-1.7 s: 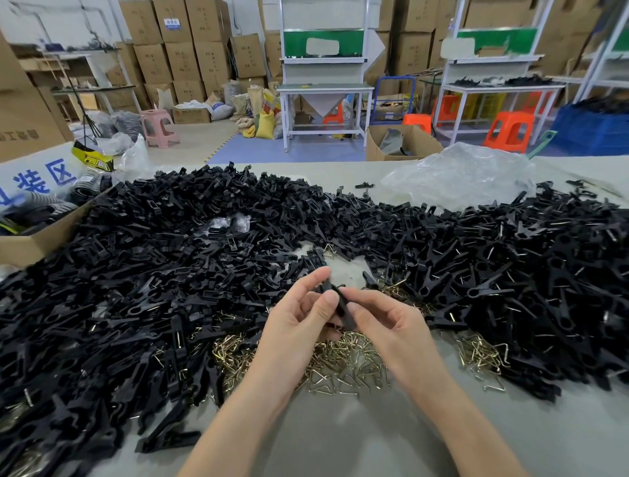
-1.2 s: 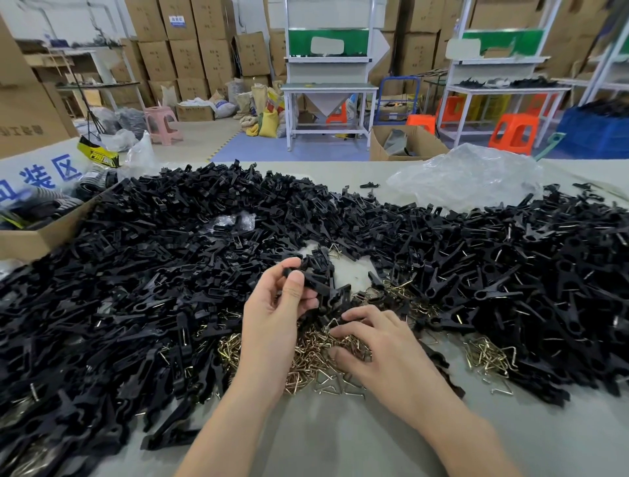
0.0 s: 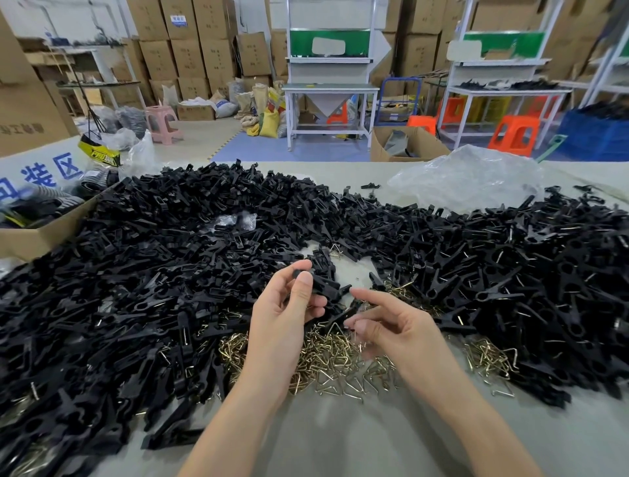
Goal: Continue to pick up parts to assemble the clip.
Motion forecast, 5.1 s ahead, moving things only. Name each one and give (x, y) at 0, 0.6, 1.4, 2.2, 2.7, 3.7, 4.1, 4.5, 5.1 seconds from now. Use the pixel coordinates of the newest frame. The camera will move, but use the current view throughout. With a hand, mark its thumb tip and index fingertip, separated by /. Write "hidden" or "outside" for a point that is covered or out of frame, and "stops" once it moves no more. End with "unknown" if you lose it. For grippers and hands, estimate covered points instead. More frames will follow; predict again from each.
black plastic clip: (322, 286) (332, 289) (359, 298) (362, 303) (371, 306) (360, 324) (359, 318) (361, 317) (357, 323)
brass wire spring: (354, 326) (376, 298) (369, 299) hidden hidden hidden hidden hidden hidden
left hand: (309, 275)/(317, 263) (322, 281)/(330, 266) (346, 301)/(355, 278) (350, 304)/(362, 283) (363, 312)/(379, 292) (373, 343)/(384, 318) (365, 332)/(380, 312) (358, 333)/(380, 303) (341, 340)/(377, 314)
right hand: (354, 322)/(347, 289) (375, 303)/(367, 283) (375, 309)/(370, 288) (377, 310)/(366, 290) (378, 291)/(343, 285) (357, 335)/(339, 304) (337, 334)/(340, 285) (341, 329)/(340, 291) (336, 339)/(338, 302)

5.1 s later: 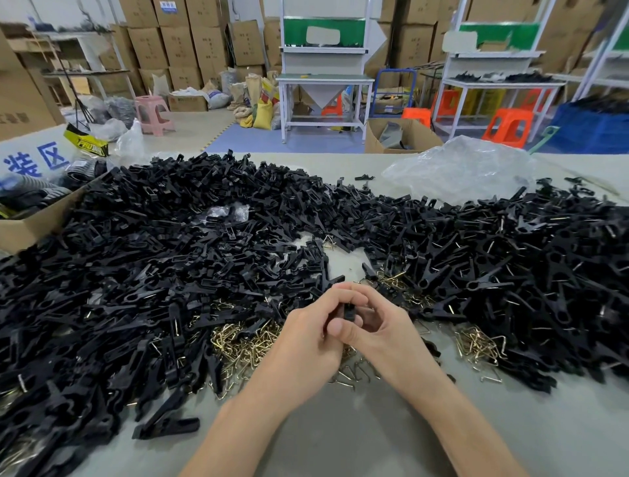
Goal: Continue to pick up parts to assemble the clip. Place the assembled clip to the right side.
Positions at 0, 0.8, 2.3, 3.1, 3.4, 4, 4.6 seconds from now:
black plastic clip half: hidden hidden (318, 270) (344, 280) (354, 280) (352, 280) (378, 277)
black plastic clip half: hidden hidden (373, 285) (356, 295) (359, 293) (364, 289) (379, 280)
left hand: (333, 329)/(368, 303) (309, 300)/(295, 275) (317, 281)/(316, 252) (332, 285)/(345, 269) (343, 290)/(346, 281) (341, 292)/(351, 283) (345, 297)/(341, 267)
right hand: (327, 328)/(330, 292) (365, 286)/(357, 267) (369, 284)/(367, 267) (352, 298)/(339, 285) (345, 297)/(335, 287) (353, 291)/(341, 274) (372, 283)/(359, 274)

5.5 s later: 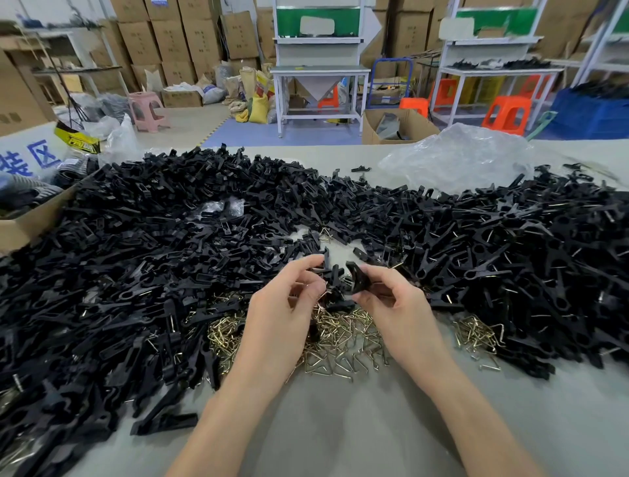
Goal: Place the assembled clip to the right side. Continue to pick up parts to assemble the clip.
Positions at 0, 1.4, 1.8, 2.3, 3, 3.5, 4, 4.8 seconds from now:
black plastic clip half: (357, 276) (345, 291) (346, 289) (338, 294) (335, 301) (324, 303) (321, 302) hidden
black plastic clip half: (360, 281) (346, 296) (347, 294) (340, 299) (337, 305) (326, 305) (324, 304) hidden
left hand: (320, 284)/(329, 260) (267, 318)/(306, 251) (302, 278)/(305, 244) (314, 290)/(323, 257) (342, 289)/(343, 272) (360, 303)/(359, 275) (352, 294)/(357, 314) (299, 276)/(300, 258)
right hand: (352, 292)/(349, 265) (349, 302)/(335, 280) (349, 300)/(337, 278) (342, 307)/(328, 282) (334, 309)/(322, 288) (334, 317)/(312, 286) (318, 338)/(319, 265) (403, 256)/(394, 248)

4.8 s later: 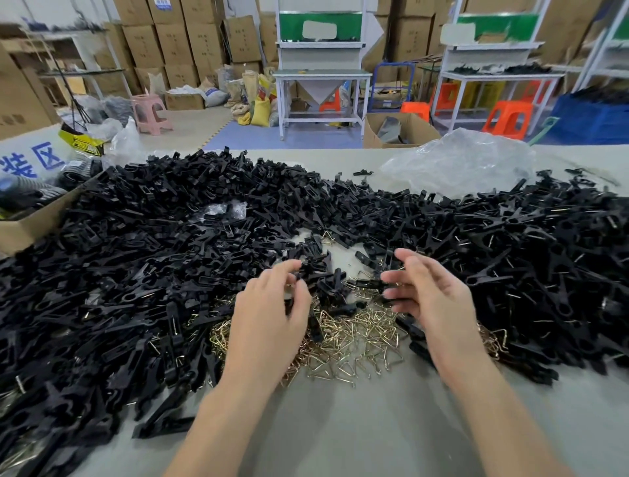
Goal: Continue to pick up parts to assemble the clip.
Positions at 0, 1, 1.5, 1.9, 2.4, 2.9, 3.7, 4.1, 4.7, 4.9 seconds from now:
black plastic clip half: hidden hidden (358, 275) (345, 281) (351, 298) (354, 292) (355, 291) (355, 291) (382, 276) (380, 276)
black plastic clip half: hidden (301, 288) (271, 277) (337, 275) (342, 284) (345, 283) (346, 283) (348, 286) (379, 272) (377, 271)
left hand: (302, 280)/(303, 262) (310, 282)/(327, 269) (286, 263)/(292, 258) (332, 289)/(341, 259) (334, 288)/(363, 270) (343, 290)/(359, 274) (343, 292)/(358, 275) (336, 288)/(345, 263) (341, 320)/(342, 321) (334, 295)/(339, 291)
right hand: (406, 261)/(397, 253) (336, 299)/(328, 277) (359, 285)/(360, 271) (346, 295)/(351, 270) (354, 297)/(334, 278) (356, 294)/(350, 269) (359, 294)/(353, 268) (365, 285)/(357, 271) (387, 272)/(384, 263) (385, 273)/(384, 260)

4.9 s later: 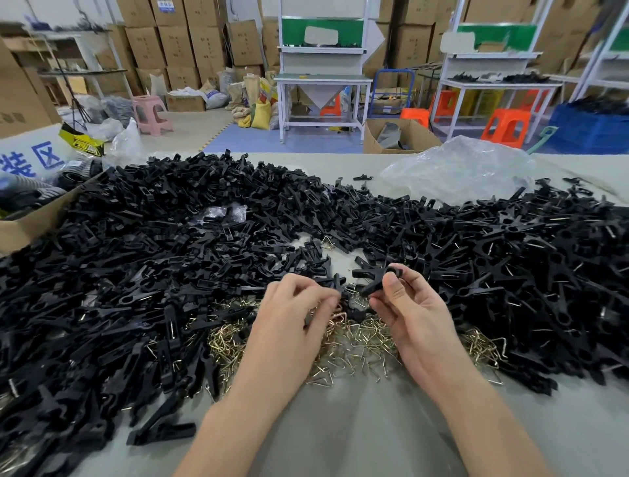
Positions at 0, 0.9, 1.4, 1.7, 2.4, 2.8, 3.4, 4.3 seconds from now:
black plastic clip half: (379, 281) (349, 283) (354, 282) (382, 269) (385, 268) (377, 273) (354, 285) (326, 320)
black plastic clip half: (376, 276) (347, 276) (352, 275) (380, 266) (384, 264) (375, 269) (353, 280) (317, 310)
tangled brass wire springs: hidden (332, 280) (320, 276) (332, 261) (357, 233) stops
brass wire spring: hidden hidden hidden hidden hidden (325, 308) (330, 282) hidden
left hand: (334, 300)/(339, 296) (324, 282)/(328, 285) (316, 277)/(322, 281) (318, 285)/(321, 289) (342, 311)/(332, 304) (322, 294)/(329, 299) (320, 278)/(325, 291) (361, 304)/(370, 289)
right hand: (385, 279)/(384, 266) (362, 295)/(363, 277) (359, 297)/(365, 277) (390, 274)/(393, 263) (397, 271)/(395, 263) (387, 276)/(386, 266) (365, 292)/(366, 276) (335, 320)/(323, 309)

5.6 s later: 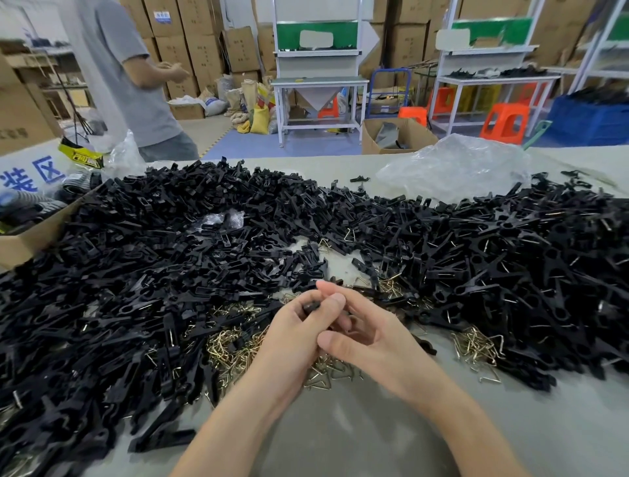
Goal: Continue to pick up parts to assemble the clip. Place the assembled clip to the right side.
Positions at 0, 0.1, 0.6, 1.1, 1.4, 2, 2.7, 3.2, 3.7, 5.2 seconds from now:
black plastic clip half: (313, 308) (314, 311) (491, 189) hidden hidden hidden hidden hidden hidden hidden
black plastic clip half: (311, 307) (312, 309) (488, 186) hidden hidden hidden hidden hidden hidden hidden
black plastic clip half: hidden hidden hidden (346, 312) (358, 306) (360, 282) (353, 282) (348, 283) (379, 295) (357, 285)
black plastic clip half: hidden hidden hidden hidden hidden (320, 292) (324, 283) (334, 282) (345, 283) (344, 279)
left hand: (346, 298)/(349, 311) (353, 303)/(357, 307) (338, 294)/(337, 276) (328, 328)/(318, 308) (321, 326)/(323, 311) (328, 292)/(327, 290) (326, 292)/(330, 276) (332, 294)/(337, 271) (340, 298)/(357, 286) (338, 296)/(346, 286)
right hand: (316, 338)/(313, 283) (316, 344)/(310, 296) (524, 195)/(447, 206) (338, 315)/(331, 293) (347, 307)/(341, 294) (353, 288)/(355, 263) (349, 291)/(346, 270) (342, 298)/(343, 266) (351, 281)/(351, 309) (343, 295)/(340, 270)

